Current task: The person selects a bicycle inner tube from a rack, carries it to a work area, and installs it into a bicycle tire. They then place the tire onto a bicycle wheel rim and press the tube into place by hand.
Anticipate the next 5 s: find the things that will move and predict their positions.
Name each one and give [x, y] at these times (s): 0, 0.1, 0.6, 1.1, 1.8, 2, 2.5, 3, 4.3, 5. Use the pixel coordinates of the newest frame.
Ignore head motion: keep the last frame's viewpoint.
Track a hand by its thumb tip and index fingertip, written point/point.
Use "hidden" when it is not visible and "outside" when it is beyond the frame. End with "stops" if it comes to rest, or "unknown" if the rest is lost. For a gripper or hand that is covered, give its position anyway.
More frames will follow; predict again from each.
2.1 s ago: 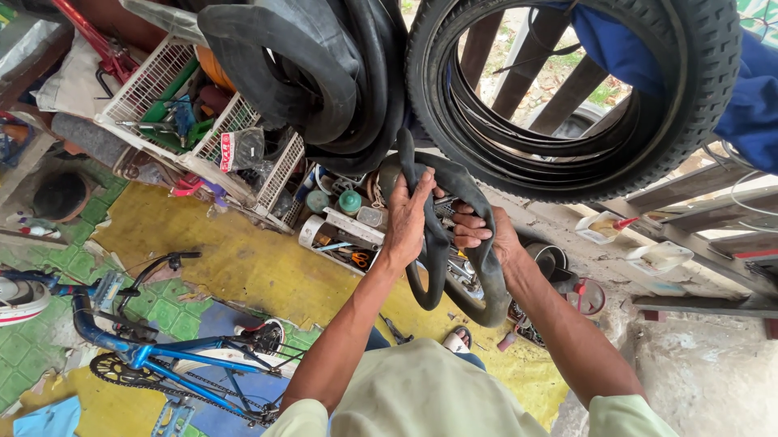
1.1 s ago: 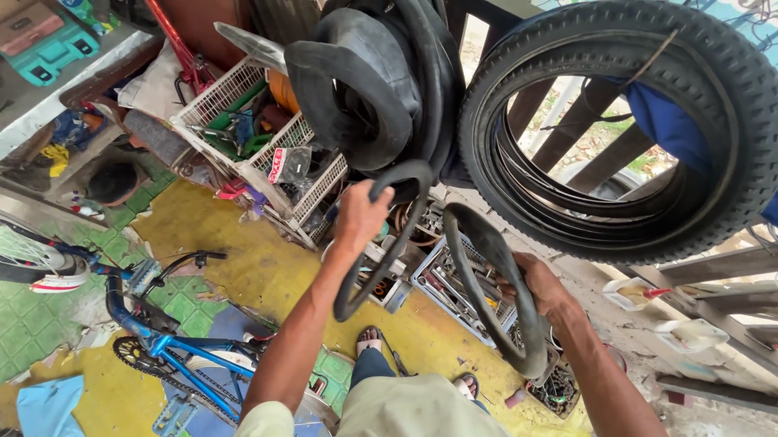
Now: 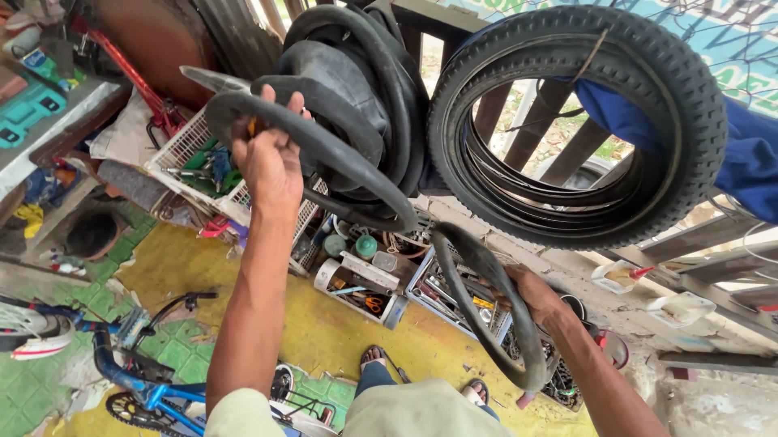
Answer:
black inflated inner tube: [310, 161] [308, 146] [339, 98] [356, 111] hidden hidden hidden hidden hidden hidden
dark grey inflated inner tube: [489, 306] [493, 309] [494, 315] [491, 315] [462, 293] [454, 300] [412, 320] [315, 425] outside outside
left hand: [280, 124]/[253, 99] [280, 103]/[247, 77] [324, 22]/[296, 13] [312, 70]/[299, 62] [403, 235]/[388, 223] [392, 287]/[375, 275] [322, 403]/[296, 396] outside outside outside
right hand: [504, 266]/[484, 283] [508, 269]/[487, 284] [517, 277]/[495, 289] [510, 274]/[489, 288] [470, 250]/[467, 275] [458, 257]/[460, 274] [395, 292]/[407, 295] [302, 385]/[319, 385] outside outside

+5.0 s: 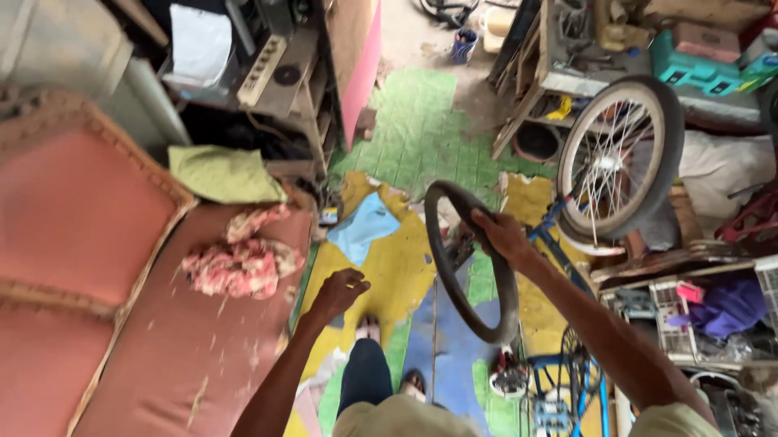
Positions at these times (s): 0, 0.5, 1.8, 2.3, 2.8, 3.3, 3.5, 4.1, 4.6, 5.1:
dark grey inflated inner tube: [472, 262] [461, 146] outside outside outside outside outside outside outside outside
left hand: [372, 282]/[363, 275] [407, 148]/[401, 131] outside outside outside outside outside outside outside outside
right hand: [476, 212]/[474, 233] [467, 134]/[477, 157] [482, 14]/[490, 15] outside outside outside outside outside outside outside

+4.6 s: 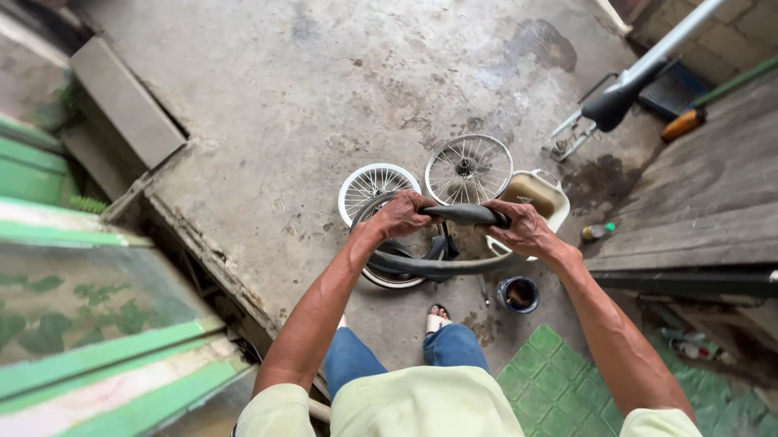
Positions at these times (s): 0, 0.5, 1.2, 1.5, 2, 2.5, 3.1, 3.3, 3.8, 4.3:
dark grey inflated inner tube: [440, 239] [413, 239] [449, 292] [467, 317] [468, 304] [490, 331] [483, 334] stops
flat deflated black inner tube: [413, 252] [413, 252] [413, 252] [413, 252] [413, 252] [413, 252] [413, 252] [409, 262] [413, 257] [396, 241]
left hand: [433, 221]/[441, 216] [412, 238]/[415, 225] [442, 290]/[448, 282] [441, 300]/[449, 292] [405, 222]/[406, 213] [386, 212]/[384, 201] [392, 224]/[395, 214] [398, 243]/[401, 238] [405, 245]/[405, 233] [396, 209]/[395, 209]
right hand: [483, 230]/[482, 210] [456, 250]/[457, 229] [478, 303]/[478, 294] [484, 322]/[486, 317] [503, 291]/[507, 288] [529, 328]/[534, 324] [452, 267]/[439, 254] [435, 267]/[431, 260] [437, 240]/[439, 242] [439, 227]/[444, 225]

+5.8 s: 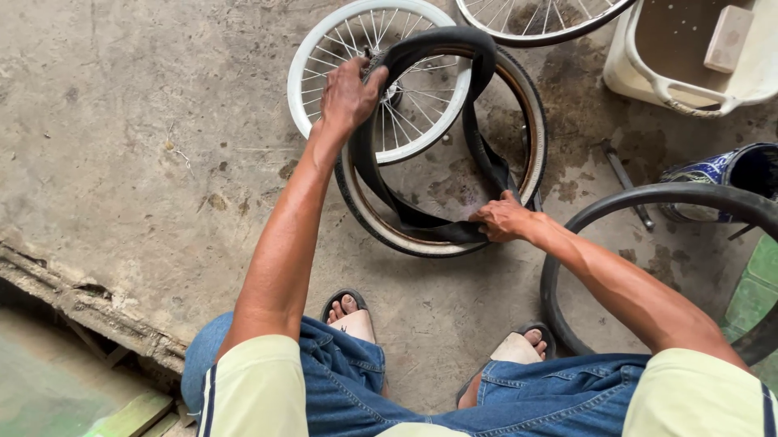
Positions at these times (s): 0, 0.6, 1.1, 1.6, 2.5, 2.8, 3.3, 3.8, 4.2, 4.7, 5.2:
flat deflated black inner tube: [432, 140] [451, 145] [445, 174] [441, 185] [445, 187] [442, 191] [439, 188] [437, 192] [429, 198] [405, 204] [403, 198]
bicycle tire with tan sidewall: [440, 146] [440, 150] [436, 156] [435, 162] [437, 165] [435, 166] [427, 166] [423, 168] [415, 169] [394, 170] [394, 172]
left hand: [383, 70]/[371, 68] [441, 189]/[439, 173] [410, 269]/[415, 254] [404, 275]/[410, 261] [409, 276]/[415, 268] [407, 278]/[412, 268] [393, 272]/[396, 266] [393, 277]/[397, 273] [381, 271]/[379, 273] [387, 282]/[393, 267] [410, 286]/[417, 273]
right hand: [480, 231]/[468, 221] [469, 218]/[466, 212] [469, 228]/[463, 218] [431, 264]/[427, 248] [450, 281]/[447, 261] [447, 284]/[448, 265] [479, 271]/[470, 243] [485, 270]/[468, 240] [482, 263]/[474, 246] [443, 273]/[432, 259] [446, 228]/[440, 215]

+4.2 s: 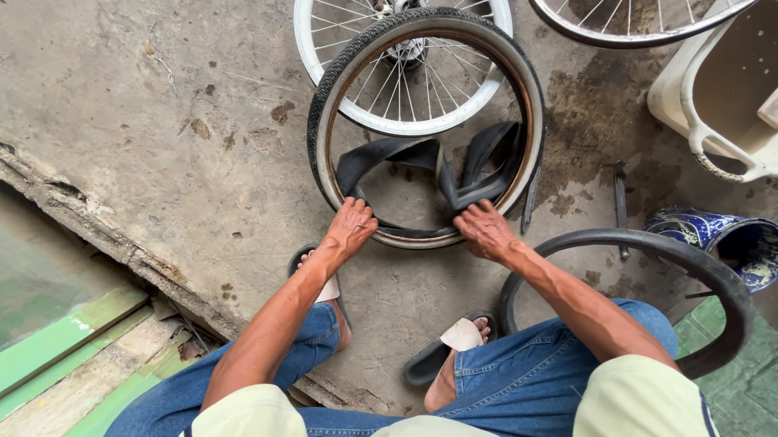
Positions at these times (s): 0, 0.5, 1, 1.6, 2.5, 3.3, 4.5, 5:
flat deflated black inner tube: [432, 176] [406, 177] [406, 171] [409, 154] [399, 151] [393, 155] stops
bicycle tire with tan sidewall: [427, 127] [404, 124] [403, 127] [399, 134] [392, 127] [385, 130] stops
left hand: [367, 227]/[365, 229] [371, 240]/[380, 226] [391, 247]/[401, 237] [385, 254]/[390, 246] [369, 246]/[375, 242] [348, 237]/[353, 231] [378, 254]/[392, 231] [374, 258]/[388, 231]
right hand: [465, 244]/[463, 227] [425, 248]/[419, 232] [440, 206]/[438, 191] [545, 64]/[553, 52] [418, 241]/[426, 228] [412, 251]/[414, 233] [414, 252]/[415, 232] [406, 234]/[411, 232]

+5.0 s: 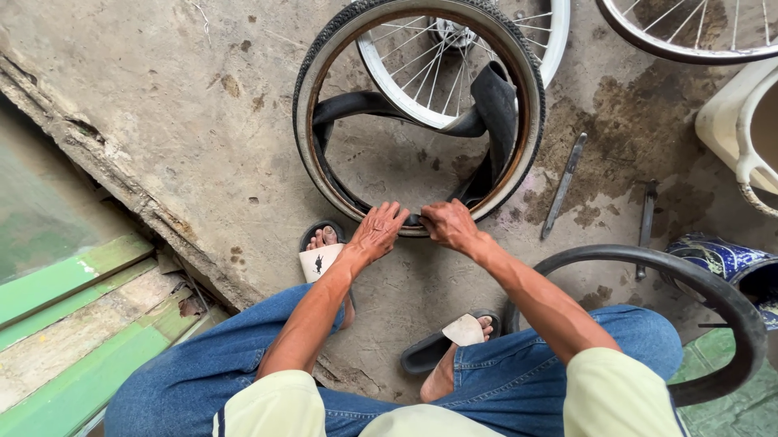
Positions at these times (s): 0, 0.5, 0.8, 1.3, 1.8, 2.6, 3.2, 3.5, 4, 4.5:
flat deflated black inner tube: [419, 140] [422, 141] [423, 143] [424, 144] [410, 140] [408, 149] [426, 161] [424, 164] [430, 172] [478, 192]
bicycle tire with tan sidewall: [419, 114] [419, 115] [422, 117] [422, 119] [406, 112] [401, 124] [445, 152] [435, 149] [437, 154] [436, 141]
left hand: [387, 239]/[405, 214] [394, 242]/[409, 220] [394, 243]/[407, 224] [400, 242]/[410, 227] [385, 225]/[383, 226] [394, 231]/[397, 227] [400, 239]/[400, 239] [399, 238]/[400, 237] [401, 243]/[401, 239] [401, 226]/[401, 223]
right hand: [423, 219]/[428, 218] [419, 235]/[425, 225] [421, 229]/[430, 222] [426, 228]/[435, 222] [426, 241]/[434, 221] [522, 86]/[514, 100] [549, 167]/[564, 166] [494, 152]/[503, 121] [476, 173]/[470, 164] [607, 146]/[619, 156]

